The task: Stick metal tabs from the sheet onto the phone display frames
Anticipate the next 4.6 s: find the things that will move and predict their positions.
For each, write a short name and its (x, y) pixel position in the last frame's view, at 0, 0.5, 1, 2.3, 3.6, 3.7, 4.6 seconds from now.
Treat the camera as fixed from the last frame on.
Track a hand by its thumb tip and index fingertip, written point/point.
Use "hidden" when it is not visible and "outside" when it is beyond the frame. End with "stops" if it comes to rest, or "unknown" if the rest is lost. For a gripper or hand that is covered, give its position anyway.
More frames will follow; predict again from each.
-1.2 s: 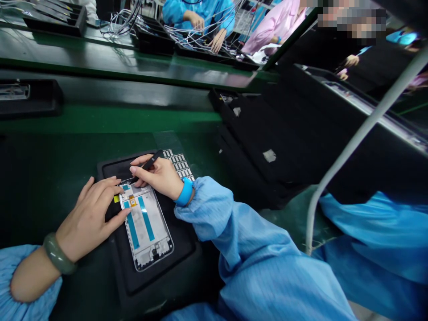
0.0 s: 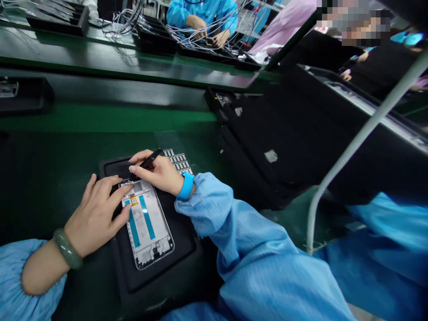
right hand: (130, 169)/(130, 162) (130, 176)/(129, 173) (133, 168)/(133, 158) (129, 170)/(129, 162) (130, 171)/(129, 164) (129, 172)/(128, 166) (132, 166)/(132, 161)

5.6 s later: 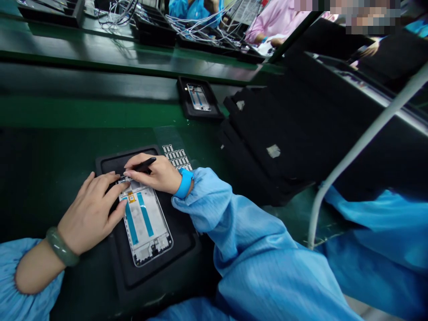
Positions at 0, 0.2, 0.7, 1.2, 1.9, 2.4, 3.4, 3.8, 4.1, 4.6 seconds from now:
black tweezers: (140, 167) (140, 168) (140, 166) (140, 167) (138, 169) (143, 163) (140, 166) (140, 167) (145, 155) (143, 157)
left hand: (123, 201)/(128, 184) (122, 201)/(128, 184) (123, 198)/(128, 185) (123, 199)/(128, 184) (123, 198)/(128, 183) (123, 198)/(129, 184) (125, 184)/(122, 178) (125, 175)/(119, 179) (127, 185)/(122, 171) (132, 193)/(121, 175)
right hand: (126, 173)/(125, 167) (126, 174)/(125, 168) (127, 172)/(126, 167) (127, 173)/(126, 168) (124, 176)/(124, 171) (127, 171)/(128, 165) (127, 171)/(127, 167) (127, 172)/(127, 168) (129, 162)/(129, 155) (127, 164)/(127, 158)

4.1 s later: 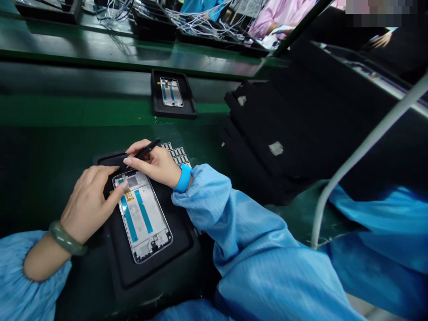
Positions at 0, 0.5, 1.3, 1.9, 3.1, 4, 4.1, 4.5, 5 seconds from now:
black tweezers: (142, 153) (140, 155) (137, 158) (146, 146) (202, 143) (197, 139) (195, 134) (190, 135) (193, 141)
black tray with phone display frame: (145, 218) (145, 218) (145, 218) (145, 218) (64, 73) (48, 66) stops
black tray with phone display frame: (172, 93) (172, 93) (172, 93) (172, 93) (172, 93) (123, 194) (125, 202) (131, 226) (131, 226)
left hand: (125, 184)/(120, 170) (130, 191)/(119, 174) (130, 192)/(120, 173) (131, 191)/(119, 170) (115, 100)/(107, 88) (132, 271)/(127, 265) unknown
right hand: (125, 161)/(126, 153) (124, 162)/(124, 156) (122, 163)/(123, 157) (129, 150)/(131, 148) (190, 144)/(190, 144) (184, 136)/(186, 140) (181, 132)/(183, 137) (186, 127)/(185, 134) (193, 137)/(188, 138)

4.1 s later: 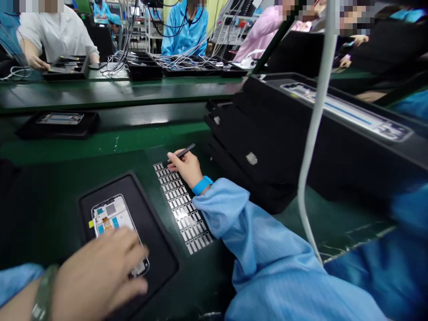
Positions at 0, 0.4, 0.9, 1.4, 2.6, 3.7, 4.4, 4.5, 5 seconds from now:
black tweezers: (181, 154) (177, 155) (176, 161) (180, 156) (137, 175) (117, 182) (117, 184) (117, 184) (119, 172)
black tray with phone display frame: (119, 222) (126, 244) stops
small metal tab: hidden hidden (159, 171) (159, 171) (119, 192) (101, 202) stops
right hand: (168, 154)/(171, 157) (171, 149)/(173, 154) (174, 157)/(173, 159) (174, 148)/(177, 151) (125, 179)/(127, 175) (103, 185)/(110, 184) (104, 186)/(110, 185) (103, 188)/(109, 186) (103, 179)/(110, 171)

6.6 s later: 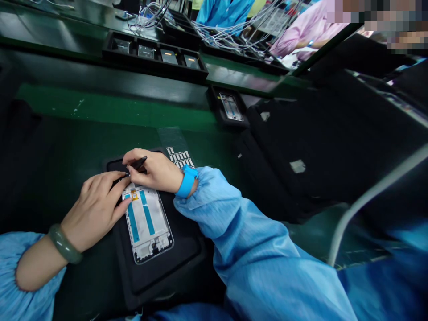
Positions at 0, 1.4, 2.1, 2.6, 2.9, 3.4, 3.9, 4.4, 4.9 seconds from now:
black tweezers: (136, 166) (144, 159) (135, 160) (142, 159) (135, 170) (146, 150) hidden hidden hidden
black tray with phone display frame: (148, 219) (148, 219) (148, 219) (148, 219) (148, 219) (148, 213) (91, 83) stops
black tray with phone display frame: (231, 107) (231, 107) (231, 107) (231, 107) (231, 107) (231, 107) (217, 96) (213, 98) (154, 183)
left hand: (129, 200)/(131, 180) (128, 199)/(130, 179) (127, 199)/(131, 179) (127, 199)/(130, 178) (128, 199)/(129, 181) (128, 196)/(131, 174) (109, 185)/(106, 161) (113, 189)/(112, 167) (108, 183)/(112, 156)
right hand: (130, 168)/(122, 164) (132, 163)/(133, 162) (128, 165)/(125, 162) (133, 164)/(130, 162) (130, 165)/(125, 163) (148, 148)/(146, 145) (176, 104)/(178, 103) (207, 118)/(206, 114) (149, 272)/(155, 268)

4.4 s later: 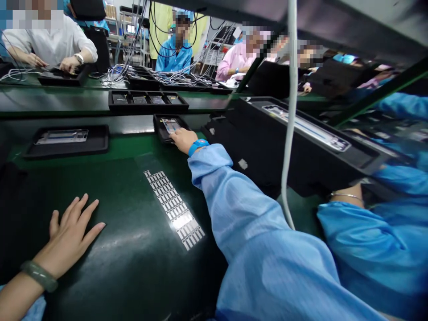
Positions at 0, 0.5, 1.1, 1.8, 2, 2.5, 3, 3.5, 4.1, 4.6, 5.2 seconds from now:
black tweezers: hidden hidden (164, 164) (162, 163) (162, 163) (165, 163) (153, 176) (140, 177) (139, 178) (136, 183) (130, 192)
black tray with phone display frame: (171, 128) (130, 206) (129, 245) (129, 245) (129, 245) (129, 245) (129, 245) (127, 239) (127, 241) (135, 257) (135, 260)
small metal tab: hidden hidden (147, 176) (147, 176) (146, 176) (147, 173) (134, 195) (117, 195) (118, 194) (114, 202) (114, 217)
left hand: (99, 223)/(97, 202) (93, 217)/(94, 192) (143, 203)/(145, 188) (153, 198)/(155, 190) (152, 198)/(155, 190) (150, 192)/(149, 185) (133, 200)/(129, 203) (120, 235)/(114, 213) (124, 234)/(115, 217) (120, 236)/(109, 230) (115, 246)/(114, 226)
right hand: (172, 143)/(171, 139) (133, 289)/(141, 287) (154, 162)/(160, 164) (153, 161)/(158, 163) (153, 162)/(158, 163) (157, 156)/(161, 160) (139, 178)/(143, 175) (127, 176)/(132, 176) (127, 174)/(133, 175) (122, 183)/(128, 182) (114, 201)/(121, 194)

